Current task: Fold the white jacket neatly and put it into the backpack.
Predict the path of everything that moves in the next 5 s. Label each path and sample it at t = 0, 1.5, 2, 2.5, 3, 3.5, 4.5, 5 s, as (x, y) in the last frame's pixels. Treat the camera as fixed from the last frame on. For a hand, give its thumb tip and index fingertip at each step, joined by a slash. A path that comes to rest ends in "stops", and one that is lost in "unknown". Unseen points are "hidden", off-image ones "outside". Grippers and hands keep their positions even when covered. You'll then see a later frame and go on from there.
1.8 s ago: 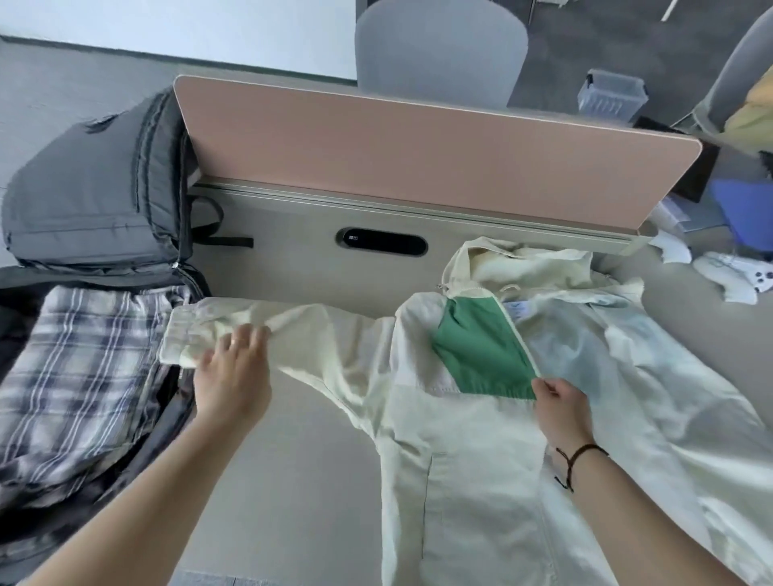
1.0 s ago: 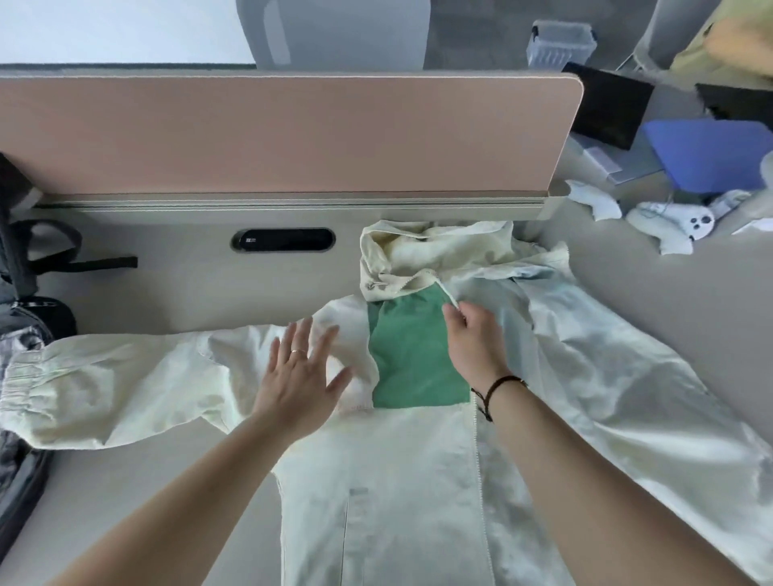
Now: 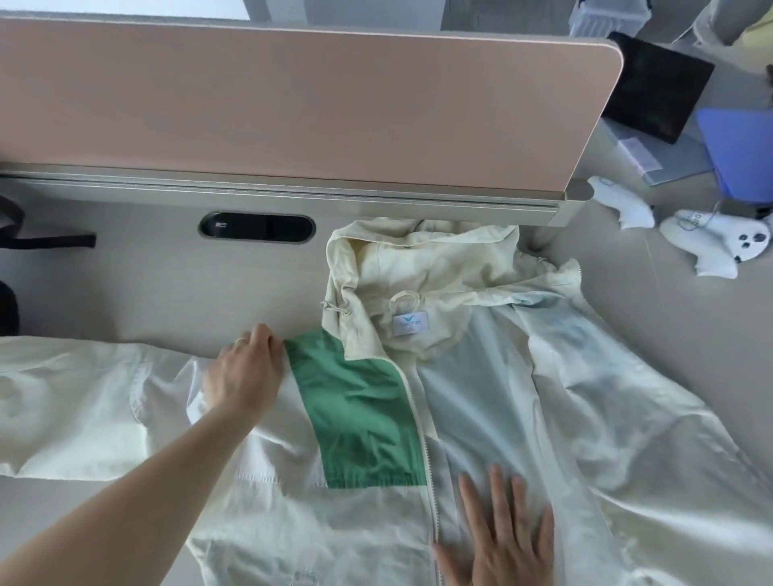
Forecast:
white jacket with green panels: (429, 459) (439, 417) (425, 420) (366, 443) (352, 445) (322, 456) (416, 451) (406, 428)
left hand: (272, 335)/(264, 349) (359, 361)/(339, 319) (163, 389)/(141, 352) (108, 474)/(73, 444) (107, 401)/(78, 363) (102, 481)/(58, 444) (247, 381)/(234, 333) (294, 387)/(279, 341)
right hand: (436, 537)/(473, 473) (370, 364)/(388, 321) (368, 364)/(390, 322) (236, 437)/(253, 381) (220, 399)/(244, 350) (223, 434)/(244, 371) (416, 458)/(445, 407) (402, 403)/(425, 361)

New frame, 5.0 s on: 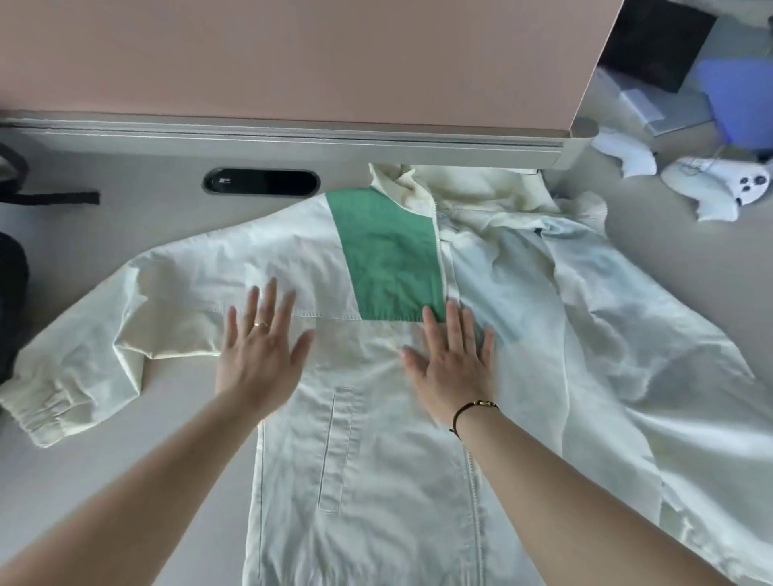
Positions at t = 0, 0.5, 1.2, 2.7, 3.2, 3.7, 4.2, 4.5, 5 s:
white jacket with green panels: (417, 362) (436, 428) (467, 481) (612, 484) (522, 466) (460, 449) (514, 441) (602, 441) (662, 440)
left hand: (306, 327)/(289, 285) (345, 535)/(321, 471) outside/(480, 534) outside (526, 538)/(467, 490) outside/(515, 524) outside/(618, 518) outside/(737, 488) outside/(745, 500)
right hand: (411, 343)/(432, 305) (433, 567)/(450, 507) outside/(734, 585) outside outside outside/(741, 545) outside outside outside

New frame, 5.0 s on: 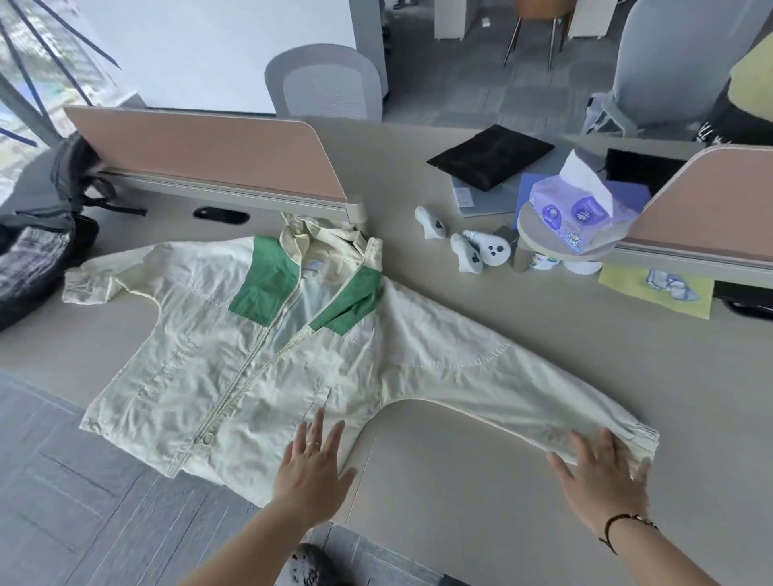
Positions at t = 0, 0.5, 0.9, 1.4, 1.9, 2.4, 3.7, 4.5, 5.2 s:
white jacket with green panels: (272, 344) (268, 352) (248, 352) (242, 349) (232, 353) (230, 351) (253, 361) (243, 351) (222, 352)
left hand: (355, 461)/(338, 414) (255, 426)/(236, 394) (224, 394)/(233, 372) (222, 399)/(220, 410) (180, 457)/(174, 467) (239, 440)/(250, 415) (234, 387)/(237, 360) (167, 381)/(172, 352) (180, 373)/(191, 345)
right hand: (557, 452)/(572, 436) (370, 424)/(386, 390) (275, 408)/(301, 375) (244, 414)/(276, 385) (239, 433)/(267, 399) (318, 432)/(344, 401) (274, 397)/(299, 367) (250, 379)/(287, 355) (236, 370)/(271, 347)

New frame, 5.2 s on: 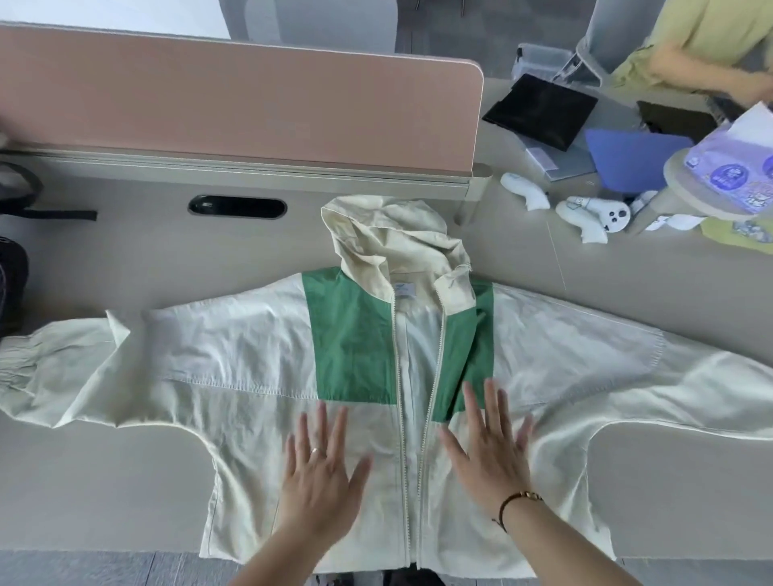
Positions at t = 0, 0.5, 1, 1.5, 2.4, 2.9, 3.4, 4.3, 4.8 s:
white jacket with green panels: (411, 405) (414, 386) (414, 363) (408, 365) (405, 358) (405, 347) (403, 327) (405, 317) (406, 331)
left hand: (369, 452)/(341, 405) (397, 293)/(375, 292) (384, 259)/(377, 277) (385, 260)/(382, 284) (403, 300)/(396, 273) (365, 253)/(364, 252) (340, 216)/(330, 207) (334, 221)/(340, 207) (331, 298)/(342, 284)
right hand: (444, 423)/(471, 381) (435, 297)/(457, 287) (441, 243)/(449, 266) (422, 300)/(416, 278) (413, 289)/(415, 264) (433, 253)/(433, 264) (431, 229)/(441, 228) (472, 218)/(462, 206) (464, 259)/(460, 266)

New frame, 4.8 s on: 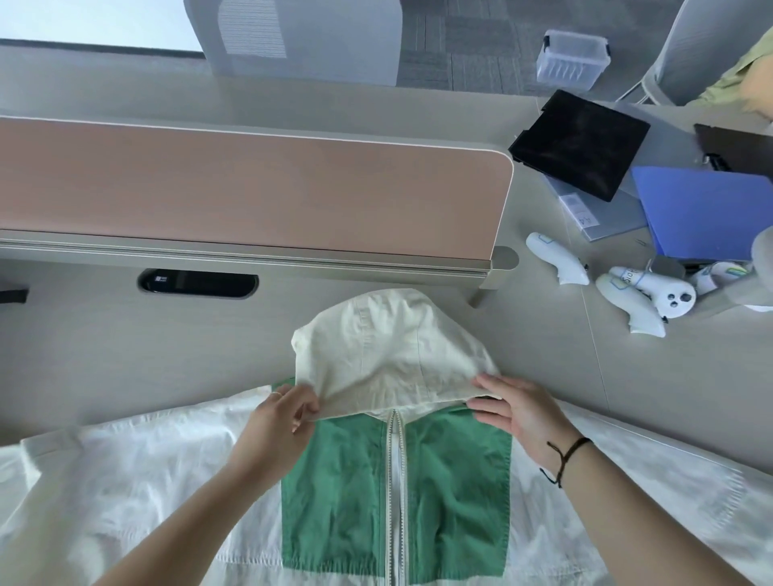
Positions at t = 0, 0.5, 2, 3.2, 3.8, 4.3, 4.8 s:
white jacket with green panels: (396, 489) (394, 480) (396, 561) (374, 436) (374, 469) (374, 498) (425, 577)
left hand: (302, 425)/(314, 417) (337, 364)/(328, 303) (390, 574)/(370, 436) (347, 379)/(331, 330) outside outside outside
right hand: (477, 379)/(471, 381) (429, 355)/(440, 294) (390, 557)/(433, 458) (400, 390)/(418, 349) outside outside outside

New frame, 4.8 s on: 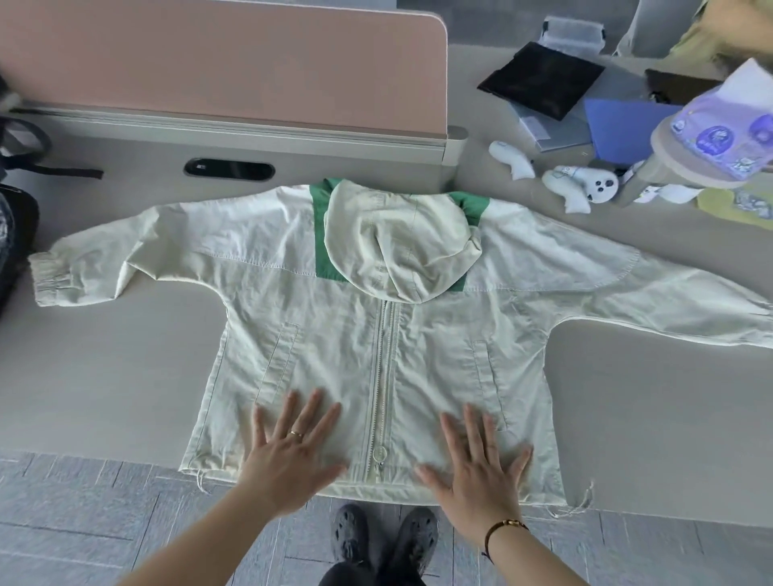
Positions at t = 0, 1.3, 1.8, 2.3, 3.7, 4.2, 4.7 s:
white jacket with green panels: (386, 332) (514, 296) (563, 282) (574, 273) (421, 307) (384, 308) (383, 310)
left hand: (348, 462)/(335, 400) (703, 308)/(684, 265) (717, 316)/(694, 279) (738, 329)/(736, 277) (421, 234)/(410, 209) (309, 242)/(297, 222) (392, 277)/(382, 245)
right hand: (421, 463)/(447, 411) (747, 310)/(749, 288) (745, 325)/(740, 300) (758, 307)/(769, 300) (545, 274)/(536, 249) (452, 286)/(457, 262) (437, 264)/(458, 237)

